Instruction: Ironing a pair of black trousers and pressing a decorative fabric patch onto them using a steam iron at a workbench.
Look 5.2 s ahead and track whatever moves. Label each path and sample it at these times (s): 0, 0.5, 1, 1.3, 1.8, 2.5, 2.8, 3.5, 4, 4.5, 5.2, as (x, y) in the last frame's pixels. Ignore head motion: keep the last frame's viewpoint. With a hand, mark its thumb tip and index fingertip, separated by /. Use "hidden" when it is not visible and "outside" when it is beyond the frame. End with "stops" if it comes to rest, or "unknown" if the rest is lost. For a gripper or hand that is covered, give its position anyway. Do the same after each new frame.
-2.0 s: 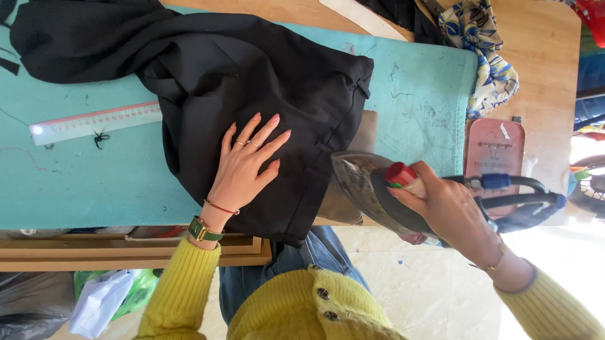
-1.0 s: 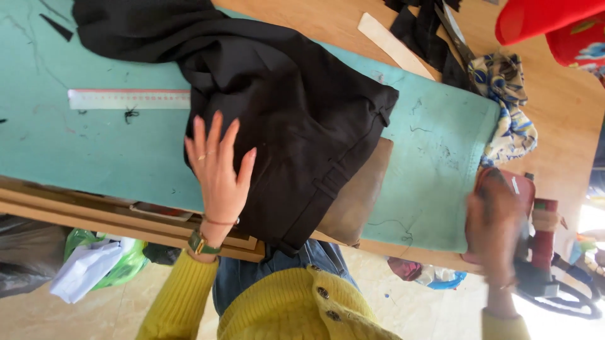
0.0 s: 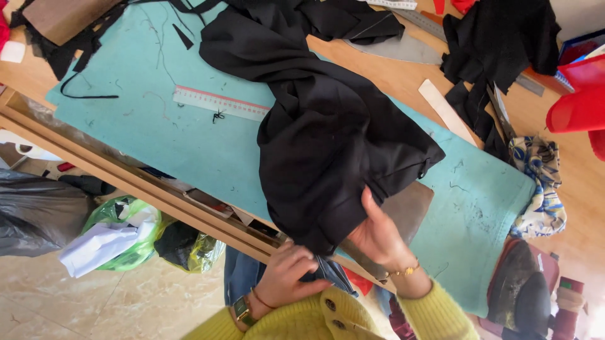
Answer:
steam iron with red handle: (531, 300) (531, 300) (531, 300) (531, 300) (531, 300) (531, 300) (531, 300) (531, 300) (531, 300) (518, 289) (434, 233)
black trousers: (326, 137) (328, 73) (329, 51) (298, 85) (303, 90) (307, 105) (320, 151) (322, 144) (324, 143) (323, 137) (320, 133)
left hand: (333, 284)/(312, 273) (335, 120)/(309, 104) outside/(215, 12) (303, 140)/(299, 125) (287, 181)/(300, 159) (279, 184)/(288, 169) (327, 263)/(319, 261) (349, 214)/(358, 181) (368, 207)/(383, 183) (367, 202)/(381, 185) (361, 186)/(367, 172)
right hand: (367, 189)/(338, 192) (459, 94)/(376, 101) outside (416, 73)/(381, 69) (435, 87)/(401, 83) (436, 97)/(404, 96) (438, 151)/(417, 151) (378, 226)/(388, 195) (572, 303)/(585, 295) (541, 288)/(543, 289) (428, 238)/(446, 228)

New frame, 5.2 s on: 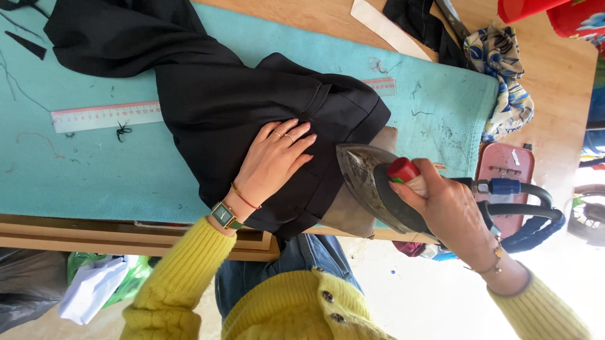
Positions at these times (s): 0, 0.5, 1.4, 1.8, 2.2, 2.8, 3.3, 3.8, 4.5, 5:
steam iron with red handle: (399, 192) (398, 196) (369, 248) (365, 249) (375, 252) (354, 247) (353, 219) (376, 220) (480, 244) (512, 202)
black trousers: (246, 113) (249, 114) (250, 115) (250, 118) (249, 116) (250, 117) (247, 115) (250, 114) (252, 122) (261, 128)
left hand: (314, 157)/(316, 139) (289, 143)/(294, 129) (288, 139)/(293, 128) (289, 138)/(293, 128) (287, 137)/(293, 127) (287, 138)/(292, 128) (287, 138)/(290, 129) (287, 138)/(290, 129) (276, 142)/(278, 122) (235, 136)/(224, 111)
right hand: (398, 190)/(414, 171) (399, 188)/(417, 170) (368, 267)/(384, 238) (361, 272)/(376, 245) (371, 273)/(387, 248) (342, 272)/(359, 244) (349, 222)/(368, 196) (374, 222)/(394, 202) (509, 216)/(506, 219) (538, 175)/(534, 189)

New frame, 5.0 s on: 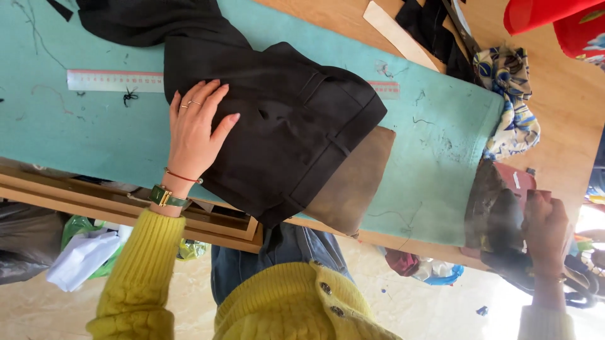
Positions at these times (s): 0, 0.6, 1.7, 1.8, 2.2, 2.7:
black trousers: (260, 109) (260, 113) (255, 101) (261, 101) (248, 106) outside
left hand: (234, 112)/(227, 88) (192, 132)/(192, 125) (273, 172)/(281, 139) (272, 164)/(285, 136) (246, 126)/(253, 114) unknown
right hand: (536, 194)/(532, 210) (389, 124)/(382, 127) (409, 108)/(389, 103) (407, 103)/(387, 100) (391, 46)/(369, 71) outside

